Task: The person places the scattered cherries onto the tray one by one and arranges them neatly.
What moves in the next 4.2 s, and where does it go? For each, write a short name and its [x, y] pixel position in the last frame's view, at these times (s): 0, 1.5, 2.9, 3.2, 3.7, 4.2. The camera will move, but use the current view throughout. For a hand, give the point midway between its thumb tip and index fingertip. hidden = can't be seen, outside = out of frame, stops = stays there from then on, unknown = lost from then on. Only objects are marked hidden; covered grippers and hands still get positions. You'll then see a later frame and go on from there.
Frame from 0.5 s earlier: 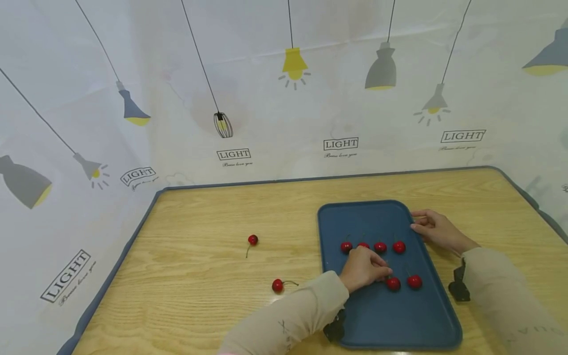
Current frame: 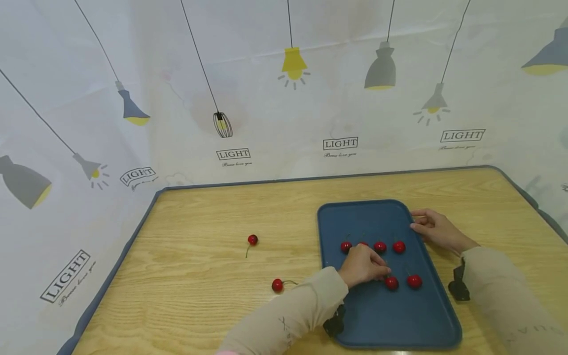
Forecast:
left hand: [385, 266] [384, 266] [383, 266] [384, 266] [383, 267] [371, 262]

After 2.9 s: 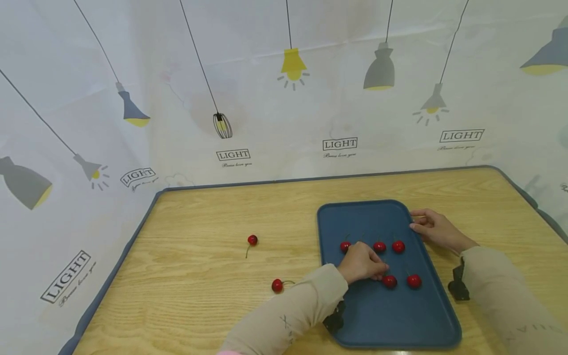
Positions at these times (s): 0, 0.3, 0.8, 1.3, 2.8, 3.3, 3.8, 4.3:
left hand: [382, 266] [383, 266] [382, 267] [370, 262] [274, 247] [257, 244] [252, 245] [253, 248]

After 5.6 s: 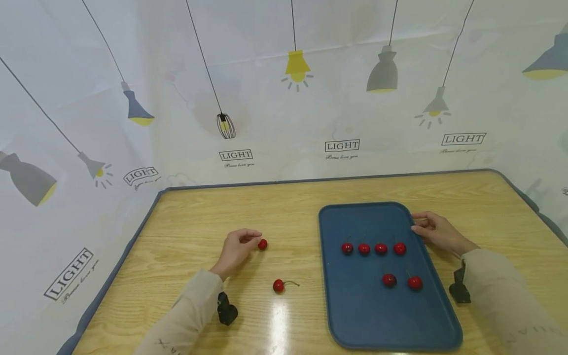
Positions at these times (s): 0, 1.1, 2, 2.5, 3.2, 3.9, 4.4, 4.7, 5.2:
red cherry: [263, 244] [295, 251] [338, 261] [356, 278] [367, 281] stops
left hand: [262, 234] [299, 234] [344, 244] [357, 259] [365, 262] stops

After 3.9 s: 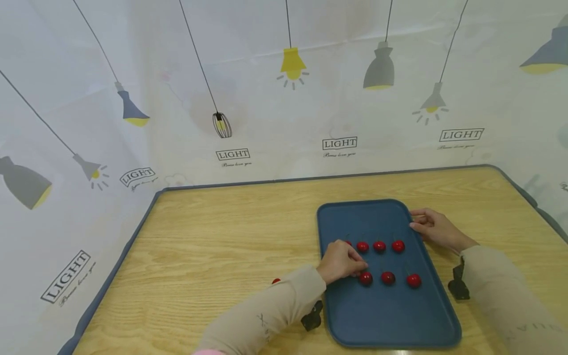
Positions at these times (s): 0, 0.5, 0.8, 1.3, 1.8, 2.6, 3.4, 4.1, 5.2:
left hand: [362, 262] [362, 262] [363, 263] [363, 263] [364, 263] [364, 263] [361, 261] [362, 262] [306, 259]

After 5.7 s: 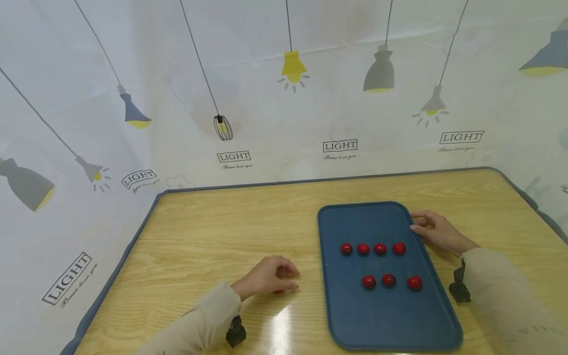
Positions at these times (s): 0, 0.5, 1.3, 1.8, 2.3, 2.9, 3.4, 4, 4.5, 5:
red cherry: [278, 291] [279, 290] [282, 288] [309, 283] [336, 272] [347, 274] [348, 282] stops
left hand: [299, 275] [297, 282] [299, 276] [314, 263] [332, 256] [343, 258] [347, 263] stops

